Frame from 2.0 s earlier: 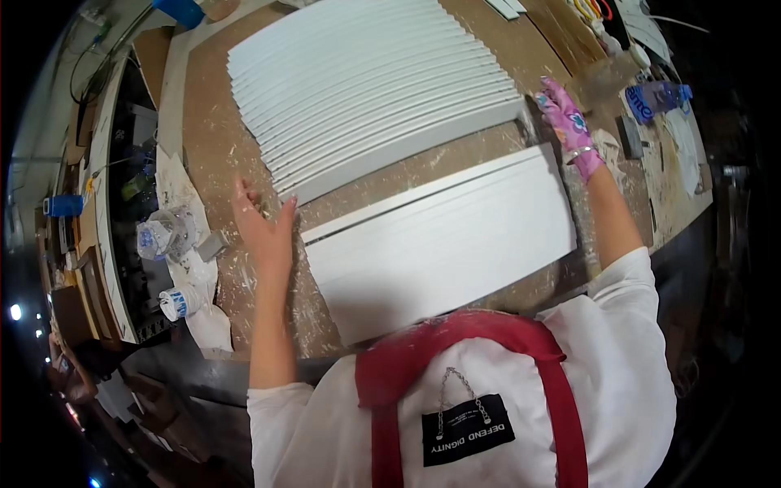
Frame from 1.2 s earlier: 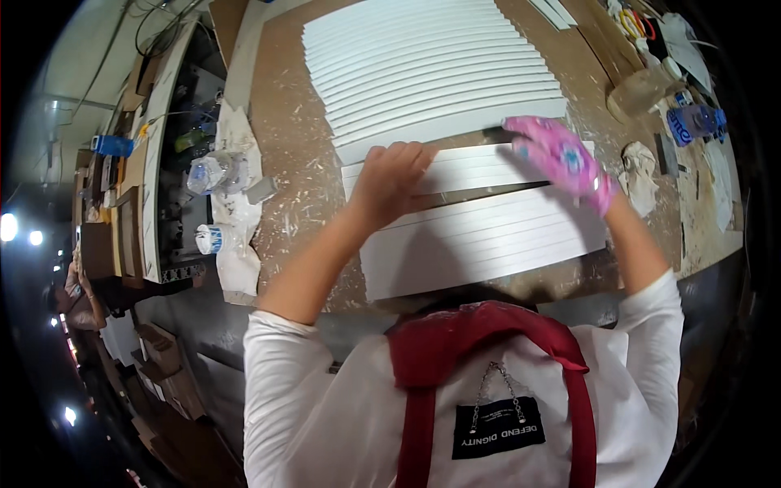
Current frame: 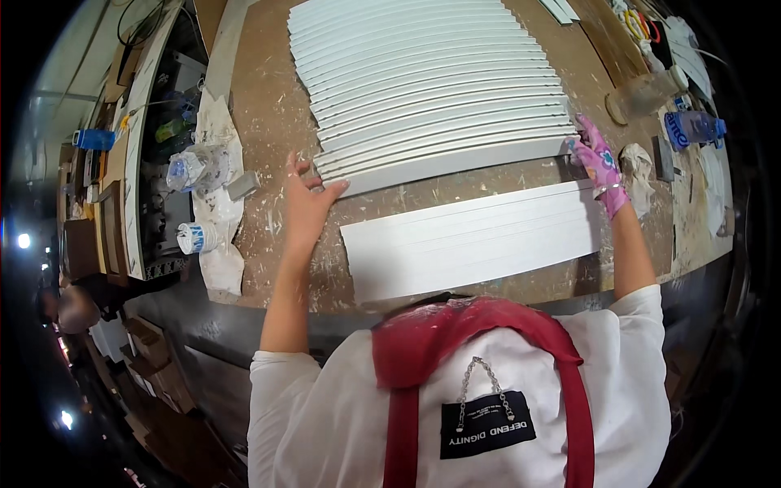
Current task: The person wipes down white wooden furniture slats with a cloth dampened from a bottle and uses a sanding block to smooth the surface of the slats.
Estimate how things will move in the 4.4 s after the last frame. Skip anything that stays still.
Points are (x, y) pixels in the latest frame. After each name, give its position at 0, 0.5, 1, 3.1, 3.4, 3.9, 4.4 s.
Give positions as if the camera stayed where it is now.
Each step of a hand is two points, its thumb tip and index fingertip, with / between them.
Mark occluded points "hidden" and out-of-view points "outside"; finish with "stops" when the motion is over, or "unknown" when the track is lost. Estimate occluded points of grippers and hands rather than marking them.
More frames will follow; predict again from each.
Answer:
bunch of white slats: (470, 221) (475, 217) (473, 225) (456, 212) (454, 201) (461, 209) (461, 209)
left hand: (344, 185)/(298, 155) (401, 243)/(390, 198) (408, 255)/(393, 213) (366, 224)/(363, 192) (362, 213)/(354, 179) (375, 306)/(364, 243) (377, 302)/(384, 252)
right hand: (570, 141)/(577, 120) (582, 192)/(591, 173) (568, 201)/(590, 172) (469, 205)/(458, 167) (476, 189)/(462, 155) (586, 200)/(586, 187) (593, 212)/(587, 202)

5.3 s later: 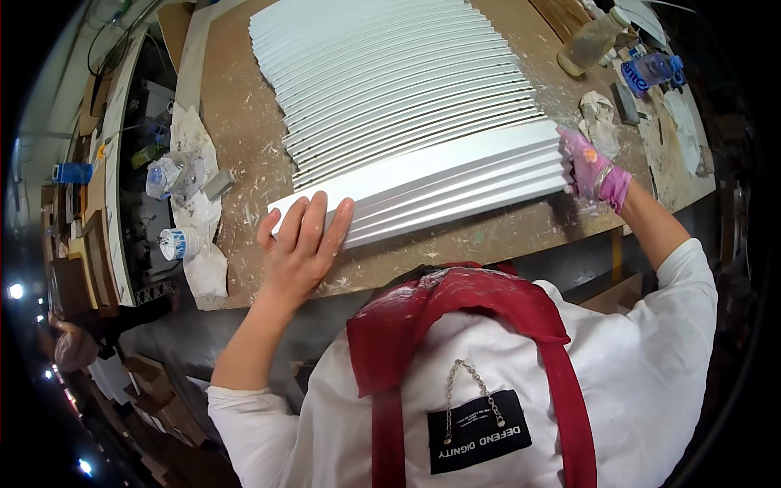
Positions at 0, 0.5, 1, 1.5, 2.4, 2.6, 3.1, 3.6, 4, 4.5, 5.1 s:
large row of white slats: (390, 76) (390, 76) (390, 76) (390, 76) (390, 76) (406, 118) (412, 115) (404, 109) (404, 109) (385, 124) (388, 124)
bunch of white slats: (433, 183) (439, 159) (453, 191) (448, 203) (438, 200) (441, 204) (442, 208) hidden hidden hidden hidden
left hand: (326, 224)/(347, 202) (353, 227)/(357, 201) (373, 260)/(374, 218) (373, 283)/(354, 232) (319, 214)/(287, 197) (317, 219)/(290, 199) (318, 218)/(301, 188) (234, 175)/(227, 159) (224, 60)/(222, 64) (266, 17)/(263, 18) (247, 47)/(257, 43)
right hand: (557, 129)/(568, 151) (569, 120)/(564, 115) (580, 144)/(569, 122) (551, 163)/(560, 135) (559, 120)/(555, 109) (571, 116)/(561, 106) (558, 129)/(551, 115) (572, 123)/(561, 116) outside outside outside

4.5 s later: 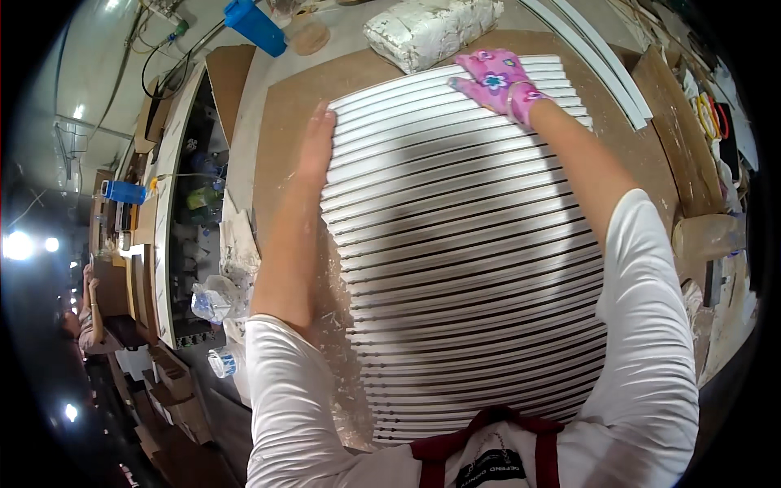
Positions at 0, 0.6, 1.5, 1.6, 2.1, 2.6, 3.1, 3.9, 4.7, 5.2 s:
large row of white slats: (464, 238) (468, 236) (475, 235) (478, 236) (475, 241) (486, 244) (483, 248) (489, 248) (490, 244) (491, 252)
white wrapped package: (432, 28) (432, 28) (451, 37) (455, 29) (454, 38) (447, 43) (460, 43) (442, 56) stops
left hand: (332, 111)/(330, 104) (305, 165)/(321, 147) (461, 30)/(403, 18) (469, 39)/(411, 18) (446, 50)/(436, 8) (449, 34)/(411, 4) (429, 60)/(401, 34) (396, 102)/(383, 90) (404, 222)/(387, 188) (367, 198)/(339, 167)
right hand: (457, 80)/(464, 58) (494, 81)/(495, 58) (492, 80)/(508, 70) (488, 81)/(506, 74) (488, 81)/(504, 82) (491, 88)/(510, 85) (485, 91)/(504, 87) (516, 93)/(519, 68) (610, 167)/(615, 149) (614, 154)/(626, 124)

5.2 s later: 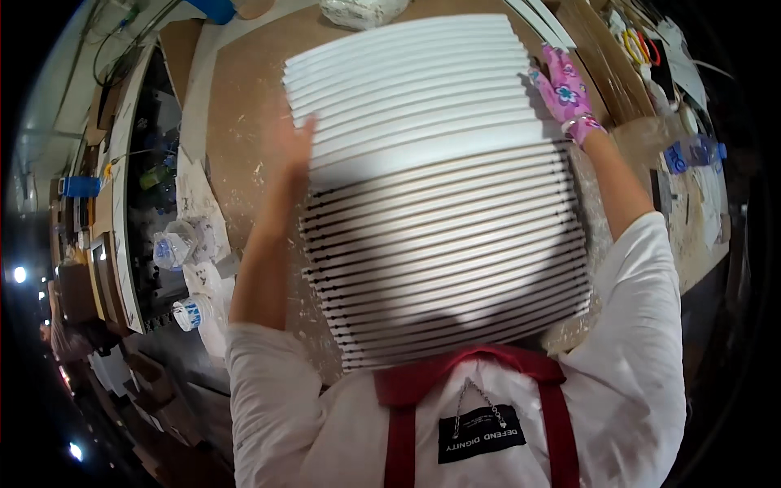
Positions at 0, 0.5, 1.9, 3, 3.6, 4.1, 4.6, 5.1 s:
large row of white slats: (433, 177) (439, 179) (452, 191) (438, 178) (449, 217) (457, 229) (452, 204) (452, 204)
left hand: (313, 122)/(287, 99) (320, 212)/(311, 191) (357, 306)/(334, 283) (298, 115)/(313, 125) (290, 301)/(281, 277) (367, 353)/(334, 328) (341, 320)/(321, 297) (320, 282)/(301, 261)
right hand: (537, 74)/(547, 51) (561, 142)/(570, 129) (588, 250)/(592, 227) (536, 82)/(531, 70) (620, 238)/(613, 221) (581, 299)/(597, 274) (591, 260)/(601, 233) (594, 227)/(603, 200)

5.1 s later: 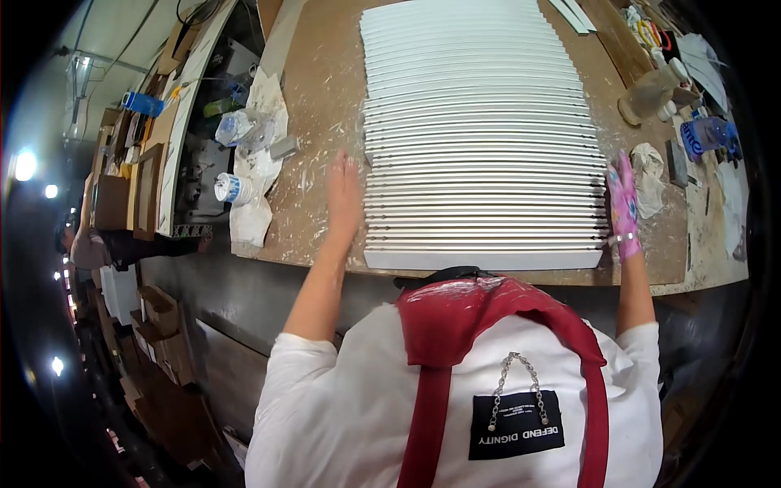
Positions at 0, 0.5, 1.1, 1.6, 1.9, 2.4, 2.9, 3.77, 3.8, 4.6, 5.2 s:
large row of white slats: (478, 122) (476, 119) (471, 115) (472, 108) (469, 114) (471, 117) (477, 113) (485, 135) (485, 141) (483, 129) (478, 126)
left hand: (356, 167)/(344, 152) (431, 100)/(410, 71) (440, 21)/(418, 5) (434, 21)/(410, 6) (426, 22)/(404, 6) (436, 69)/(423, 38) (454, 123)/(457, 85) (432, 251)/(442, 200) (431, 248)/(441, 198) (342, 194)/(346, 180) (371, 141)/(362, 130)
right hand: (607, 171)/(617, 154) (513, 116)/(517, 83) (495, 73)/(503, 49) (496, 66)/(505, 42) (493, 66)/(501, 41) (483, 99)/(485, 66) (483, 132)/(478, 98) (515, 260)/(518, 213) (515, 258)/(518, 211) (620, 193)/(615, 178) (573, 161)/(592, 140)

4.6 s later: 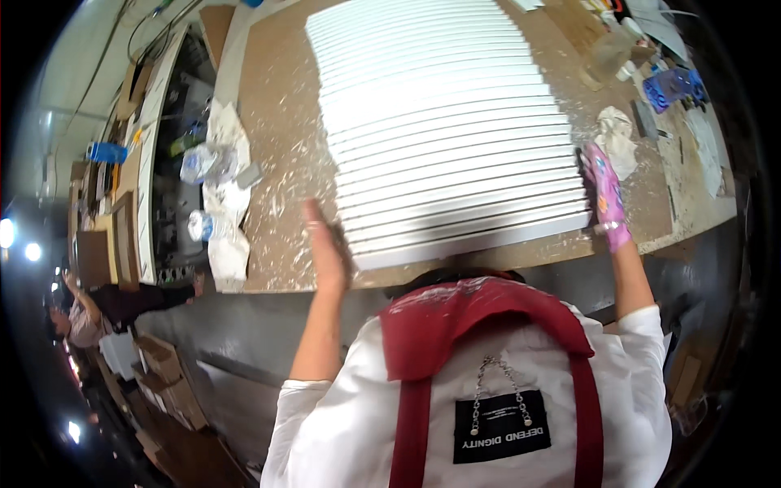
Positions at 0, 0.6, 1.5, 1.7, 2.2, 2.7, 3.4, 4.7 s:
crumpled off-white cloth: (616, 140) (616, 140) (616, 140) (616, 140) (616, 140) (607, 125) (439, 168) (615, 164)
left hand: (312, 214)/(314, 199) (331, 155)/(321, 146) (406, 264)/(400, 217) (413, 264)/(401, 215) (413, 256)/(398, 210) unknown
right hand: (591, 158)/(584, 144) (538, 136)/(554, 111) (525, 107)/(535, 79) (526, 105)/(538, 76) (539, 119)/(547, 85) (602, 131)/(613, 110) (460, 185)/(453, 166) (706, 187)/(700, 166)

